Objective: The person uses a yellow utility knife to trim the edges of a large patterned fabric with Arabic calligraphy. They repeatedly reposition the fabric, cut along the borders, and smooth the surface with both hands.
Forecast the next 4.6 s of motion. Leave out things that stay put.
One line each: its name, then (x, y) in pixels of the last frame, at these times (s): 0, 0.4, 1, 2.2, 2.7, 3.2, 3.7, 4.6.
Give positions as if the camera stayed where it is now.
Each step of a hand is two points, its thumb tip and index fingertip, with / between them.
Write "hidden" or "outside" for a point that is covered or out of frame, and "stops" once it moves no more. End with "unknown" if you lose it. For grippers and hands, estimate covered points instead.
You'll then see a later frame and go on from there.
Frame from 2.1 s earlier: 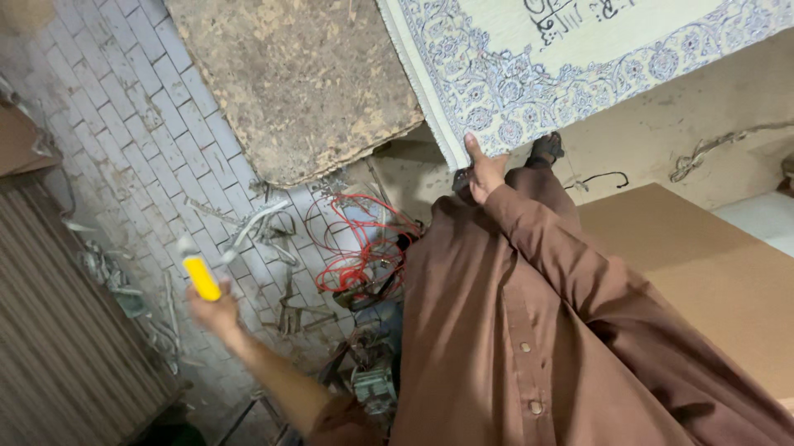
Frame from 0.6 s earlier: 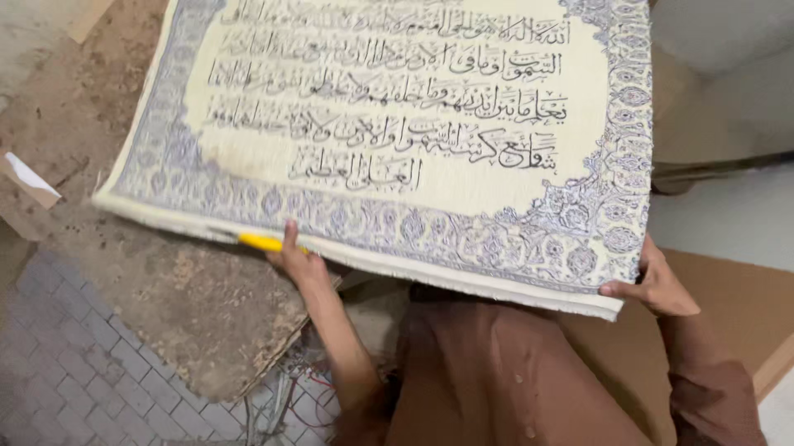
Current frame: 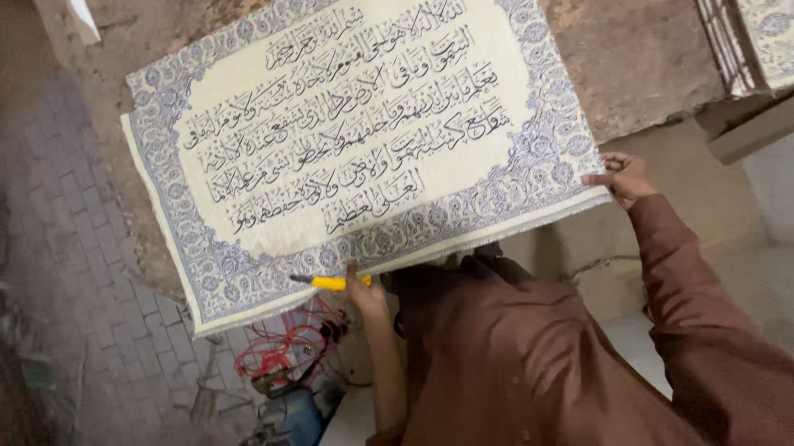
patterned calligraphy fabric panel: (354, 130) (359, 137) (347, 123) (379, 116) (381, 116) stops
yellow utility knife: (328, 282) (338, 278) (348, 303) (417, 205) (438, 201) stops
left hand: (353, 268)/(336, 270) (357, 258)/(337, 267) (349, 286)/(350, 292) (423, 212)/(408, 212) (442, 210)/(427, 207) (439, 208)/(424, 206) (442, 204)/(427, 203) (442, 202)/(424, 202)
right hand: (584, 180)/(587, 158) (597, 168)/(596, 155) (600, 163)/(604, 152) (586, 171)/(606, 151) (589, 177)/(599, 161) (600, 171)/(611, 160) (606, 169)/(618, 158) (596, 165)/(612, 159)

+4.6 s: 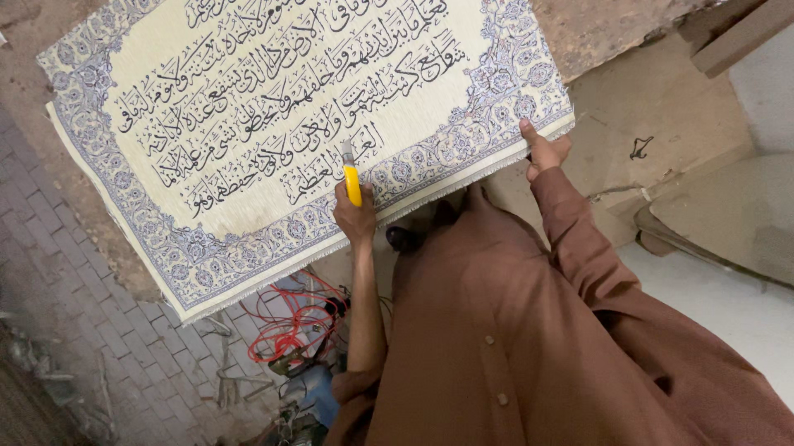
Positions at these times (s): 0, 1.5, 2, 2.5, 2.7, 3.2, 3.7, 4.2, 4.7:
patterned calligraphy fabric panel: (298, 99) (302, 98) (316, 155) (351, 199) (355, 198) (361, 206) (359, 199) (354, 202) (359, 205)
yellow utility knife: (352, 181) (354, 179) (372, 174) stops
left hand: (368, 182)/(352, 183) (367, 182)/(351, 183) (434, 170)/(397, 149) (530, 180)/(523, 169) (536, 178)/(530, 170) (537, 175)/(536, 171) (541, 170)/(538, 160) (535, 176)/(527, 176) (534, 163)/(507, 162)
right hand: (522, 125)/(539, 116) (529, 127)/(549, 114) (548, 180)/(559, 134) (545, 165)/(532, 156) (544, 159)/(531, 152) (540, 149)/(527, 147) (543, 147)/(526, 145) (553, 153)/(525, 153) (564, 149)/(529, 136)

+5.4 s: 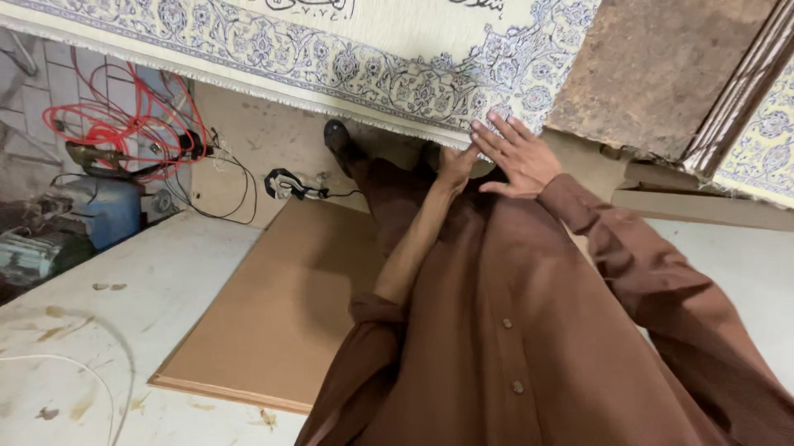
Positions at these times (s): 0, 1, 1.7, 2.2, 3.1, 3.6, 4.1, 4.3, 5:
patterned calligraphy fabric panel: (360, 43) (405, 68) (413, 64) (448, 64) (462, 60) (503, 47) (510, 31) (512, 28) (556, 24)
left hand: (482, 140)/(472, 120) (467, 143)/(462, 129) (467, 144)/(462, 131) (454, 129)/(454, 125) (451, 133)/(449, 126) (413, 112)/(414, 101) (416, 103)/(417, 94) (415, 101)/(418, 93) (442, 118)/(442, 111)
right hand: (481, 190)/(476, 135) (492, 186)/(475, 128) (490, 183)/(473, 132) (499, 182)/(480, 133) (472, 174)/(459, 121) (457, 165)/(445, 112) (464, 160)/(451, 104) (461, 159)/(449, 103) (484, 51)/outside

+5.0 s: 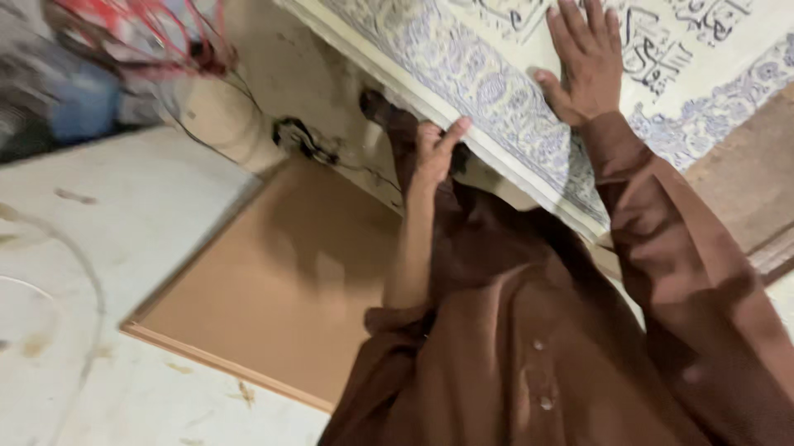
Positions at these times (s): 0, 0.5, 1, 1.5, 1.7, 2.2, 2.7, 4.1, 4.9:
patterned calligraphy fabric panel: (608, 56) (610, 58) (597, 29) (591, 38) (588, 44) (588, 36) (583, 30) (601, 3) outside
left hand: (466, 121)/(465, 112) (464, 115)/(463, 127) (459, 115)/(457, 110) (456, 118)/(455, 111) (429, 103)/(431, 93) (432, 99)/(436, 92) (446, 103)/(446, 99) (399, 68)/(393, 72) (405, 83)/(404, 88)
right hand: (536, 68)/(553, 7) (501, 105)/(529, 21) (465, 169)/(450, 112) (467, 135)/(452, 100) (466, 138)/(448, 110) (462, 143)/(449, 102) (452, 130)/(441, 92) outside outside

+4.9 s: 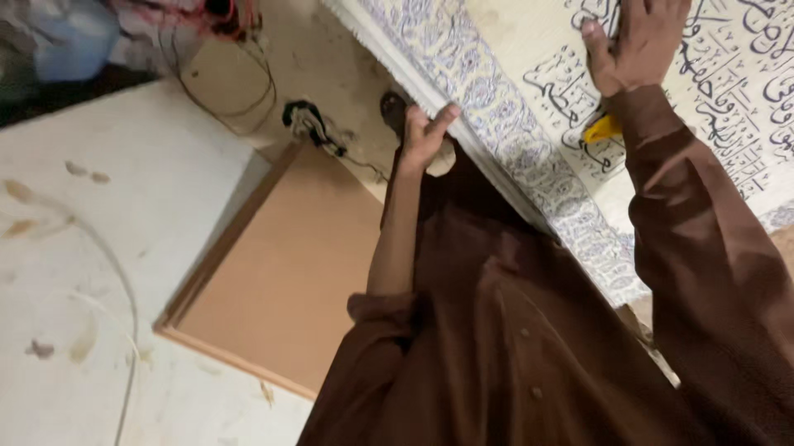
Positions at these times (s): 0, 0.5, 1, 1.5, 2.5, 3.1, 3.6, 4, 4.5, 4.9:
patterned calligraphy fabric panel: (682, 81) (638, 69) (635, 62) (631, 69) (641, 48) (634, 38) (631, 33) (653, 29) (666, 20) (676, 18)
left hand: (459, 107)/(454, 108) (455, 100)/(454, 102) (448, 92)/(443, 82) (425, 66)/(433, 59) (408, 22)/(404, 34) outside outside outside outside outside
right hand: (595, 26)/outside (461, 129)/(480, 52) (455, 139)/(449, 89) (451, 128)/(441, 83) (453, 47)/outside (409, 72)/(402, 5) (407, 66)/(402, 1) outside outside outside

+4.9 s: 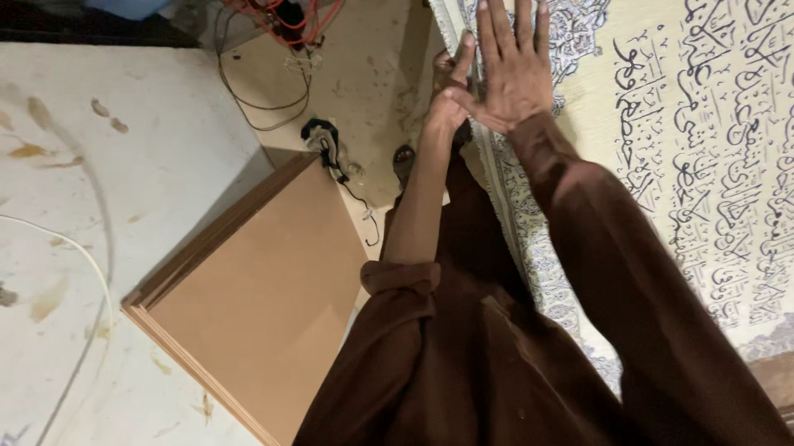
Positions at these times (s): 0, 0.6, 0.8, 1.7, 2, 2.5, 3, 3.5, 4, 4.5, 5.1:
patterned calligraphy fabric panel: (689, 161) (681, 143) (688, 126) outside outside outside outside outside outside outside outside
yellow utility knife: (649, 237) (649, 237) (649, 237) (778, 174) (780, 227) (762, 221) (740, 202) (738, 202) (750, 199) (751, 200) (735, 275)
left hand: (468, 44)/(467, 57) outside outside (704, 138)/(725, 115) (715, 190)/(732, 172) (705, 182)/(722, 168) (683, 167)/(703, 154) (683, 166)/(705, 153) (688, 167)/(711, 154) (692, 166)/(718, 152) (689, 243)/(706, 236)
right hand: (450, 92)/(490, 6) (439, 63)/(444, 5) (432, 125)/(440, 116) (653, 235)/(642, 234) (658, 241)/(653, 234) (638, 221)/(636, 217) (633, 227)/(637, 225) (644, 222)/(640, 221) (638, 220)/(636, 217) (654, 216)/(657, 216) (649, 225)/(648, 223)

